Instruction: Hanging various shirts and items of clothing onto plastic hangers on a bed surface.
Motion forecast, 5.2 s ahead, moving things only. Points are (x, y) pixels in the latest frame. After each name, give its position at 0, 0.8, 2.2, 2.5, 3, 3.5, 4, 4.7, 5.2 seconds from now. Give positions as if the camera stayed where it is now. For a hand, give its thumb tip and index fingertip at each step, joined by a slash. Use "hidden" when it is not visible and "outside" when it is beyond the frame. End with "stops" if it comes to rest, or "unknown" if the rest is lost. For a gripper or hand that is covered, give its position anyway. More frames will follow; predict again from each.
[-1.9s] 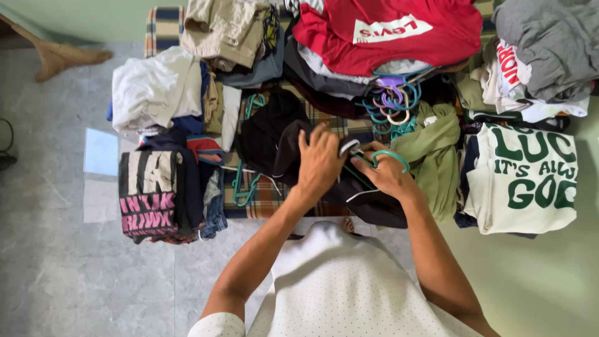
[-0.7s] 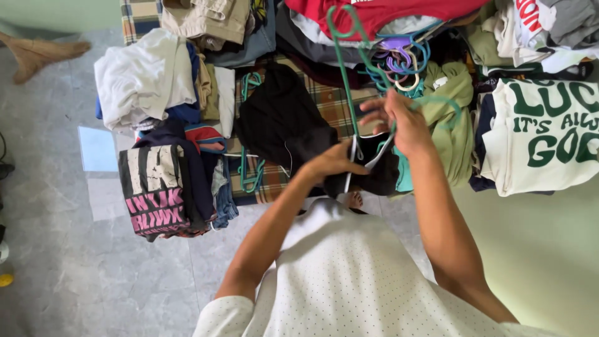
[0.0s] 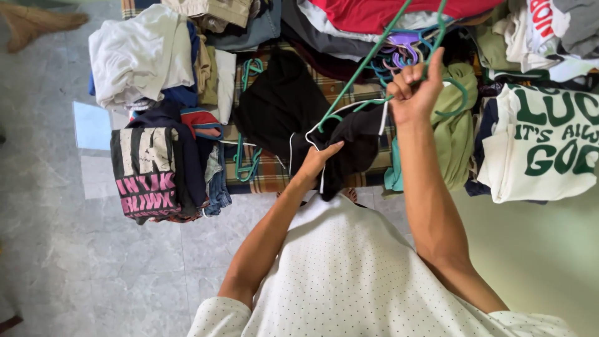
black shirt with white trim: (304, 122) (312, 113) (333, 122) (399, 152) (470, 123) (380, 132) (354, 123) (346, 122) (362, 126)
green plastic hanger: (393, 66) (406, 55) (264, 113) stops
left hand: (340, 144)/(340, 144) (331, 137)/(334, 136) (361, 126)/(371, 127) (438, 142)/(440, 137) (419, 111)/(421, 91) (333, 92)/(323, 74) (335, 173)/(345, 155) (317, 154)/(309, 144) (311, 155)/(316, 133)
right hand: (447, 53)/(420, 78) (454, 53)/(426, 74) (392, 148)/(398, 120) (433, 192)/(431, 182) (528, 127)/(525, 120) (439, 104)/(438, 89) (382, 171)/(399, 149) (391, 147)/(402, 144) (426, 117)/(440, 114)

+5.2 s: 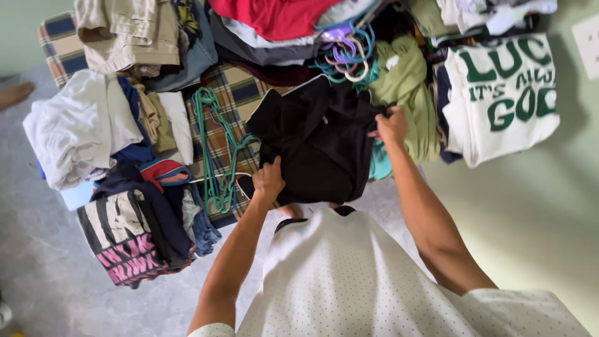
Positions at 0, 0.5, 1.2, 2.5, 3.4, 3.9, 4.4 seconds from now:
black shirt with white trim: (318, 140) (329, 144) (299, 204) stops
red Levi's T-shirt: (271, 15) (271, 15) (326, 56) (314, 103) (311, 103) (314, 104) (305, 105)
blue plastic hanger: hidden (356, 43) (387, 116) (386, 131) (369, 137) (370, 126) (325, 105)
left hand: (279, 180)/(278, 157) (335, 142)/(333, 137) (384, 142)/(373, 125) (323, 141)/(316, 137) (258, 110)/(256, 112) (259, 120)/(258, 123) (311, 150)/(302, 136)
right hand: (378, 113)/(391, 106) (359, 57)/(369, 56) (427, 123)/(433, 134) (397, 157)/(396, 158) (370, 145)/(371, 152) (382, 130)/(379, 137) (348, 118)/(343, 125)

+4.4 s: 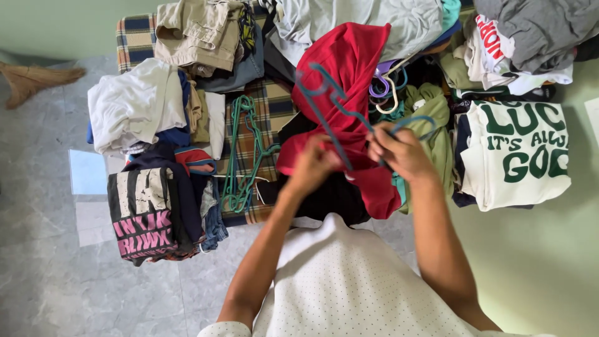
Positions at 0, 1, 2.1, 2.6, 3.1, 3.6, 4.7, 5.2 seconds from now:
red Levi's T-shirt: (342, 112) (321, 101) (337, 98) (336, 92) (382, 175) (438, 113) (446, 104) (446, 104)
blue plastic hanger: (356, 120) (304, 91) (306, 105) (242, 172) stops
light gray T-shirt: (360, 19) (360, 19) (360, 19) (360, 19) (360, 19) (360, 19) (410, 45) (360, 85)
purple plastic hanger: (385, 68) (385, 68) (385, 68) (385, 68) (385, 68) (385, 68) (377, 142) (371, 131)
left hand: (337, 155)/(331, 141) (292, 168)/(287, 165) (321, 175)/(318, 173) (313, 171)/(318, 165) (351, 126)/(362, 125) (433, 79)/(426, 58) (395, 119)/(384, 106) (321, 130)/(315, 116)
right hand: (380, 130)/(374, 136) (305, 105)/(302, 109) (299, 114)/(298, 116) (294, 151)/(287, 148) (422, 209)/(421, 195) (463, 153)/(467, 143) (386, 138)/(380, 129) (377, 144)/(375, 146)

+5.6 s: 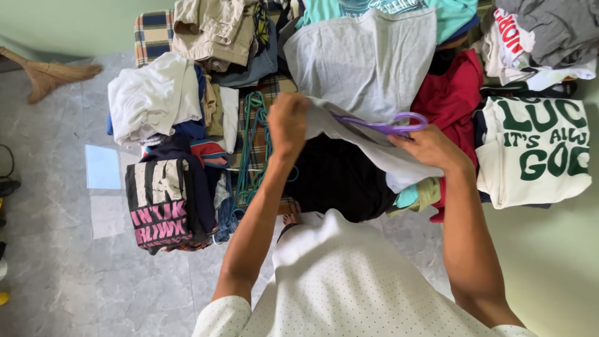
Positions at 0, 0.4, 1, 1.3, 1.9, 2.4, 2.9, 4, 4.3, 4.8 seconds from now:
light gray T-shirt: (365, 89) (371, 88) (369, 82) (366, 94) (367, 88) (348, 86) (376, 170) (466, 138) stops
purple plastic hanger: (382, 127) (375, 115) (353, 80) (400, 74) (292, 137) (251, 148) stops
turquoise printed T-shirt: (393, 9) (393, 9) (393, 9) (393, 9) (393, 9) (393, 9) (393, 9) (393, 9) outside (379, 22)
white plastic hanger: (404, 62) (404, 62) (404, 62) (404, 62) (404, 62) (404, 62) (404, 62) (415, 53) (421, 53) (398, 94)
left hand: (302, 102)/(303, 101) (334, 124)/(331, 118) (358, 158)/(356, 159) (316, 137)/(320, 136) (367, 193)/(364, 178) (318, 171)/(320, 164) (347, 105)/(346, 88) (401, 118)/(406, 111) (403, 91)/(412, 68) (389, 109)/(380, 107)
right hand: (390, 141)/(391, 132) (403, 133)/(391, 126) (379, 80)/(360, 85) (415, 79)/(401, 79) (304, 137)/(299, 133) (327, 134)/(326, 126) (396, 207)/(413, 191) (414, 82)/(413, 89) (432, 84)/(422, 84) (427, 126)/(409, 125)

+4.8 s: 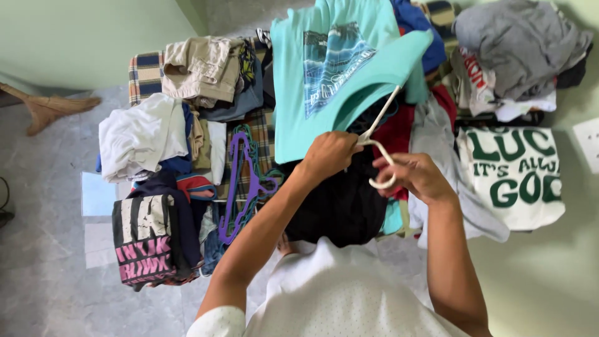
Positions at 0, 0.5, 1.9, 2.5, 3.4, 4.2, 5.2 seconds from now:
turquoise printed T-shirt: (337, 80) (330, 114) (329, 126) (332, 124) (319, 113) (305, 128) (422, 157)
white plastic hanger: (367, 136) (371, 133) (360, 153) (349, 118) (274, 135) (241, 180) (241, 180)
left hand: (360, 148)/(353, 145) (375, 148)/(378, 148) (303, 132)/(303, 143) (350, 191)/(345, 179) (298, 190)/(301, 187) (317, 178)/(317, 173) (397, 128)/(396, 112)
right hand: (394, 166)/(379, 164) (357, 191)/(366, 165) (393, 165)/(385, 172) (380, 112)/(370, 119) (285, 142)/(287, 139) (325, 183)/(312, 156) (437, 167)/(448, 153)

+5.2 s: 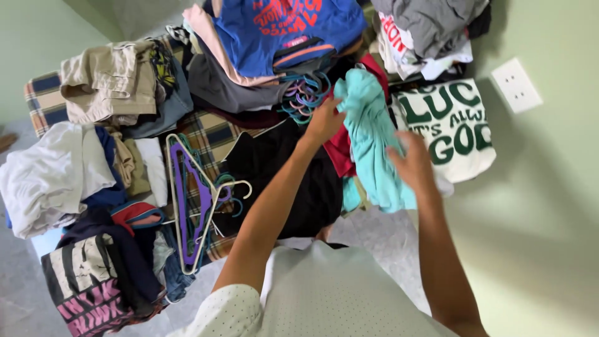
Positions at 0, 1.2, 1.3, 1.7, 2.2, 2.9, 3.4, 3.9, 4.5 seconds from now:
blue T-shirt with red print: (285, 30) (318, 64) (315, 77) (284, 168) (264, 167) (270, 161) (279, 146) (272, 134) (239, 155)
black plastic hanger: (304, 67) (352, 128) (360, 136) (328, 180) (308, 179) (286, 149) (277, 110) (229, 147) (175, 195)
left hand: (345, 113)/(341, 97) (369, 157)/(356, 155) (382, 169)/(363, 164) (293, 164)/(290, 148) (254, 180)/(252, 173) (304, 195)/(290, 167) (286, 190)/(290, 194) (312, 207)/(302, 214) (294, 231)/(285, 224)
right hand: (388, 148)/(396, 133) (320, 146)/(327, 124) (320, 146)/(325, 128) (330, 195)/(320, 181) (318, 181)/(325, 189) (312, 159)/(316, 173) (291, 128)/(282, 129) (240, 151)/(233, 158) (254, 186)/(248, 178)

